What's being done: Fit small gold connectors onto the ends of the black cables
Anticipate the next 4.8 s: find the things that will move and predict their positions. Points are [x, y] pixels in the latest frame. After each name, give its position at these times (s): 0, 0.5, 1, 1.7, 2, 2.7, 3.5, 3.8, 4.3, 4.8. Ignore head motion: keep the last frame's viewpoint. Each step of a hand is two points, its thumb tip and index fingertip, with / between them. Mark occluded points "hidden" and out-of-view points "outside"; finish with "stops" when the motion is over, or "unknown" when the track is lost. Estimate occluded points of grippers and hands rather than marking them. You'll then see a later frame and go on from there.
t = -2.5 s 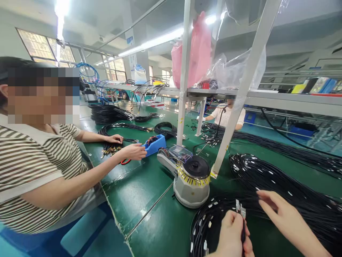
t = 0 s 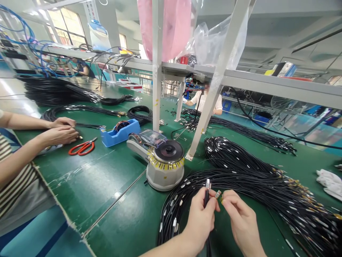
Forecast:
bunch of black cables with silver plugs: [207, 200] [208, 202] [208, 202] [209, 202] [208, 201] [208, 201] [213, 206] [213, 206] [214, 205] [221, 211]
left hand: [217, 195]/[215, 196] [218, 198]/[217, 199] [218, 199]/[218, 199] [219, 198]/[218, 200] [219, 198]/[218, 199] [222, 198]/[218, 200] [223, 202]/[218, 201] [221, 201]/[219, 202] [219, 201]/[222, 208] [225, 206]/[227, 221]
right hand: [224, 200]/[224, 210] [221, 200]/[222, 211] [222, 199]/[222, 212] [222, 200]/[222, 212] [223, 202]/[223, 211] [221, 200]/[221, 208] [224, 197]/[220, 195] [222, 195]/[221, 203] [224, 198]/[224, 206] [229, 205]/[229, 212]

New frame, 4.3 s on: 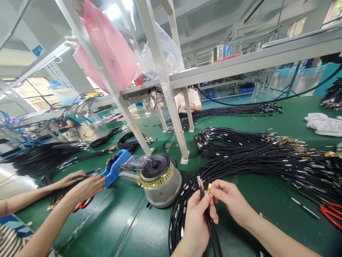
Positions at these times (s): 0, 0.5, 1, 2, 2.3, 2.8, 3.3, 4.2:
bunch of black cables with silver plugs: [204, 199] [209, 203] [200, 198] [195, 196] [193, 196] [190, 201] [194, 203] [196, 203]
small yellow tape strip: hidden hidden hidden hidden [168, 171] [191, 185] [200, 196] [203, 197]
left hand: [208, 193]/[212, 199] [213, 196]/[217, 210] [196, 183]/[204, 186] [203, 189]/[199, 195] [200, 190]/[200, 194] [198, 194]/[198, 196] [204, 197]/[203, 199] [205, 198]/[204, 201]
right hand: [210, 189]/[213, 197] [212, 194]/[215, 200] [242, 192]/[237, 192] [178, 168]/[180, 168] [165, 166]/[170, 172] [193, 182]/[200, 192] [201, 195]/[207, 203] [204, 196]/[209, 204]

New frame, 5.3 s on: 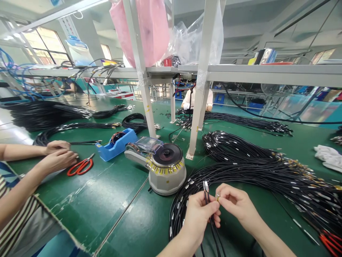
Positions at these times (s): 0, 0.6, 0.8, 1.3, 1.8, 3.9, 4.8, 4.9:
bunch of black cables with silver plugs: [208, 201] [202, 198] [209, 200] [210, 202] [213, 203] [201, 196] [192, 194] [192, 194]
small yellow tape strip: hidden hidden hidden hidden hidden hidden [178, 162] [195, 167]
left hand: [221, 200]/[217, 203] [205, 188]/[208, 196] [219, 198]/[216, 197] [215, 197]/[217, 200] [217, 199]/[220, 207] [196, 185]/[206, 188] [197, 182]/[196, 188] [198, 183]/[197, 188]
right hand: [218, 198]/[224, 206] [218, 187]/[218, 196] [223, 189]/[217, 191] [217, 192]/[218, 202] [218, 194]/[219, 204] [235, 180]/[238, 176] [182, 158]/[187, 167] [193, 164]/[199, 175]

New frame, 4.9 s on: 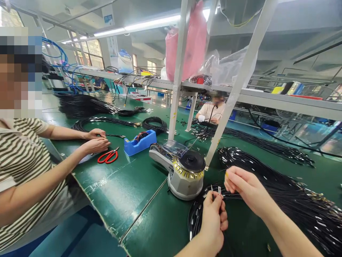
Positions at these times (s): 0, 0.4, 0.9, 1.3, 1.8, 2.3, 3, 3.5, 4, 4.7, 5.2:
bunch of black cables with silver plugs: [216, 203] [232, 213] [235, 214] [234, 216] [234, 215] [233, 215] [231, 215] [229, 215] [233, 211] [235, 213] [245, 225]
small yellow tape strip: [226, 177] [242, 210] [242, 210] [242, 209] [243, 211] [242, 210] [241, 210] [236, 214] [237, 208] [241, 210] [249, 221]
left hand: [223, 193]/[220, 199] [242, 207]/[238, 209] [243, 210]/[240, 213] [241, 211]/[240, 214] [240, 213]/[240, 214] [241, 212]/[240, 215] [241, 212]/[238, 215] [234, 203]/[230, 211] [242, 209]/[233, 213] [243, 209]/[240, 218] [252, 220]/[252, 233]
right hand: [225, 173]/[230, 185] [245, 206]/[248, 221] [244, 209]/[250, 223] [243, 209]/[249, 222] [246, 211]/[252, 225] [243, 210]/[247, 222] [242, 209]/[246, 223] [237, 206]/[239, 216] [242, 207]/[240, 211] [243, 206]/[243, 216] [248, 218]/[246, 218]

